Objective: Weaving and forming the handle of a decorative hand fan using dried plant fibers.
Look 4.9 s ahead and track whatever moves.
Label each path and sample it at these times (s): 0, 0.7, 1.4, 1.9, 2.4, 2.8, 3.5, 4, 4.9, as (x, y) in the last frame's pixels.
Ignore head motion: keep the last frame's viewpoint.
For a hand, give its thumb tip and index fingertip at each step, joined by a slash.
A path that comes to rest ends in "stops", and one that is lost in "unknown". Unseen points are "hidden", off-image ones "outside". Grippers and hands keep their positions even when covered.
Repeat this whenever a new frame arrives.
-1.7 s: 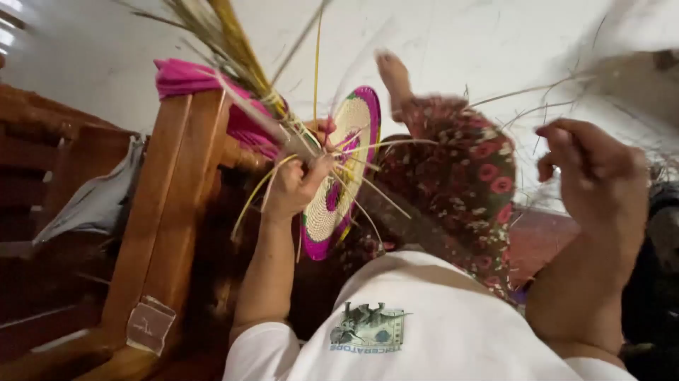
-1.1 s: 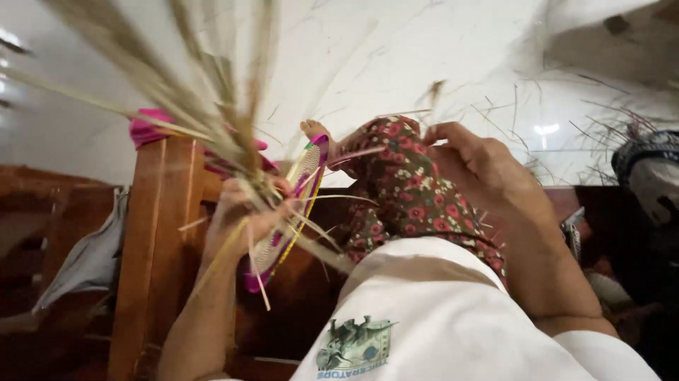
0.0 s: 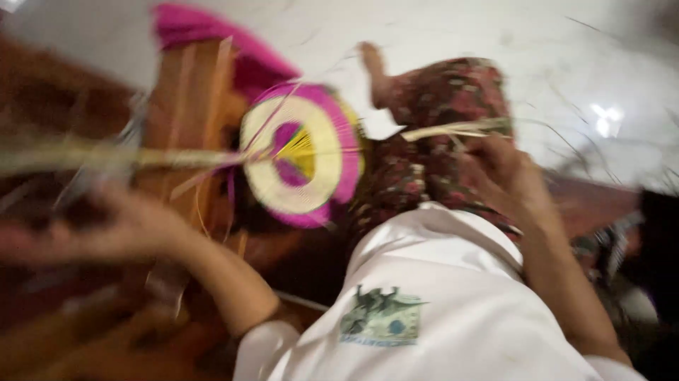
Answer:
pale dried fiber strip: (456, 130) (436, 118) (477, 129) (469, 86) (449, 86) (458, 37) (487, 66) (503, 81) (451, 48)
left hand: (80, 184)/(6, 241) (416, 79)/(423, 69) (433, 142)/(429, 130) unknown
right hand: (464, 159)/(467, 159) (488, 183)/(478, 177) (489, 142)/(465, 144) (579, 109)/(563, 111) (645, 154)/(638, 154) (537, 73)/(530, 64) (499, 77)/(501, 78) (509, 84)/(515, 77) (675, 131)/(668, 132)

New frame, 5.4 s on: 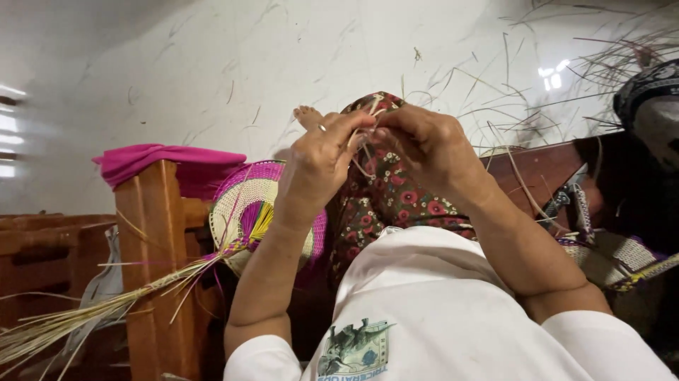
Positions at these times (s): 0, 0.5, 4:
pale dried fiber strip: (366, 132) (408, 181) (489, 106)
left hand: (361, 139)/(368, 121) (346, 71)/(342, 67) (350, 131)/(366, 103)
right hand: (373, 139)/(370, 131) (446, 166)/(440, 172) (561, 101)/(561, 93)

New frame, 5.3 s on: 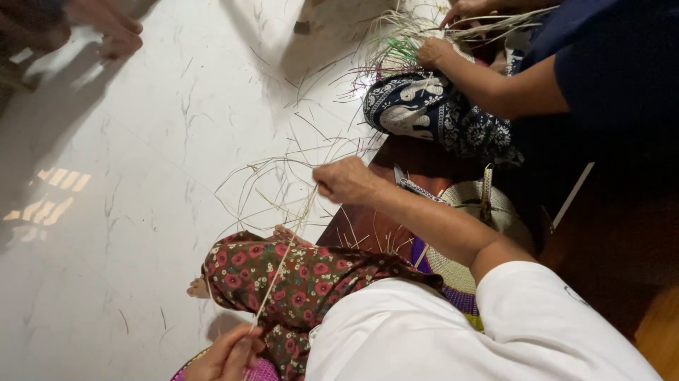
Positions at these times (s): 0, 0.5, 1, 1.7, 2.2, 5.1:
pale dried fiber strip: (286, 252) (307, 200) (259, 223) (211, 327) (202, 371) (200, 343)
left hand: (246, 341)/(257, 327) (172, 349)/(186, 334) (303, 296)/(305, 296) (181, 324)/(181, 315) (163, 365)/(165, 356) outside
right hand: (320, 182)/(325, 186) (336, 159)/(338, 160) (229, 219)/(218, 220) (233, 314)/(232, 327) (232, 319)/(222, 330) (219, 327)/(179, 331)

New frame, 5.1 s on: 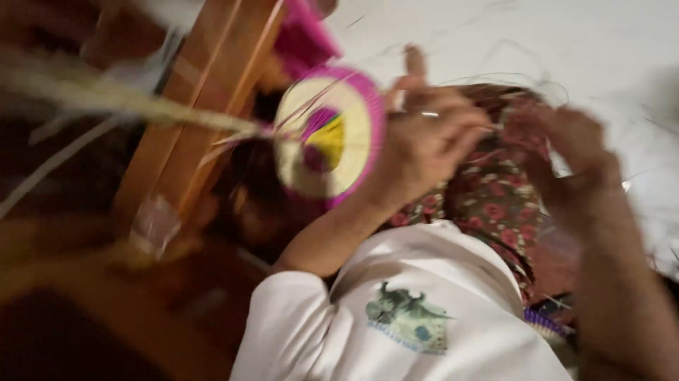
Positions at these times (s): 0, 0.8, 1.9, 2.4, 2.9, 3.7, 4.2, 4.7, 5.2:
round woven magenta and cream fan: (321, 141) (321, 141) (356, 78) (534, 143) (510, 146) (493, 155) (491, 152) (475, 152) (478, 151)
pale dried fiber strip: (509, 138) (480, 143) hidden (644, 84) (605, 77) (550, 105) (531, 85) (539, 81) (547, 82)
left hand: (482, 130)/(476, 122) (255, 158)/(259, 157) (307, 22)/(301, 22) (560, 74)/(576, 53) (534, 75)/outside (534, 74)/(528, 78) (540, 64)/(517, 80) (511, 79)/(490, 75) (501, 80)/(499, 63)
right hand: (530, 155)/(538, 114) (495, 150)/(492, 154) unknown

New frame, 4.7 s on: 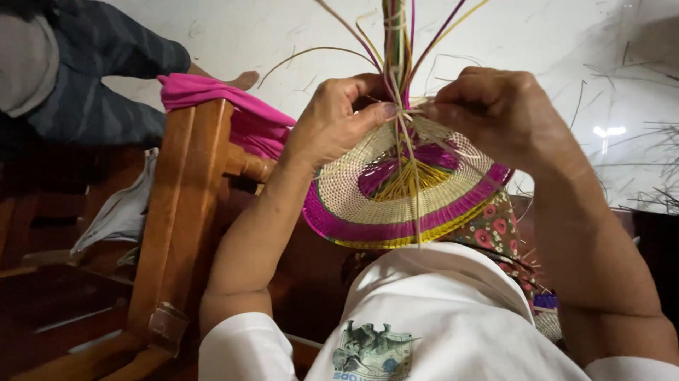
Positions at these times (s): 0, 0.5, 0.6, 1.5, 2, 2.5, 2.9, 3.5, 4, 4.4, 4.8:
pale dried fiber strip: (422, 107) (437, 102) (443, 99) (437, 103) (433, 112) (434, 114) hidden hidden hidden hidden hidden
left hand: (399, 113)/(386, 112) (391, 116)/(389, 102) (387, 118)/(390, 102) (386, 125)/(386, 117) (395, 127)/(391, 121) (399, 128)/(394, 128) (404, 129)/(406, 122) (392, 138)/(366, 151) (407, 122)/(411, 116) (408, 115)/(408, 105) (398, 113)/(404, 106)
right hand: (428, 116)/(430, 112) (467, 100)/(473, 102) (484, 94)/(486, 90) (526, 87)/(509, 107) (446, 134)/(437, 147) (455, 140)/(451, 131) (430, 135)/(425, 122) (430, 114)/(430, 116) (415, 76)/(417, 69) (411, 133)/(407, 129) (396, 116)/(402, 112)

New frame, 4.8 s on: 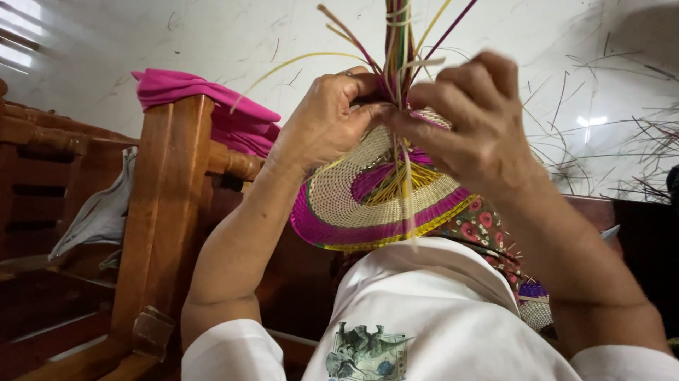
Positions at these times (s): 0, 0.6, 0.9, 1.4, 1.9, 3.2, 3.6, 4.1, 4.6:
left hand: (383, 109)/(389, 102) (397, 121)/(394, 106) (393, 117)/(394, 105) (382, 106)/(387, 103) (365, 114)/(354, 132) (381, 112)/(390, 110) (383, 120)/(341, 139) (374, 126)/(373, 118) (356, 119)/(357, 120)
right hand: (380, 113)/(386, 109) (380, 82)/(375, 84) (399, 60)/(399, 48) (370, 170)/(372, 165) (395, 135)/(394, 125) (389, 141)/(395, 137) (397, 135)/(401, 131) (372, 86)/(370, 85) (389, 81)/(389, 70)

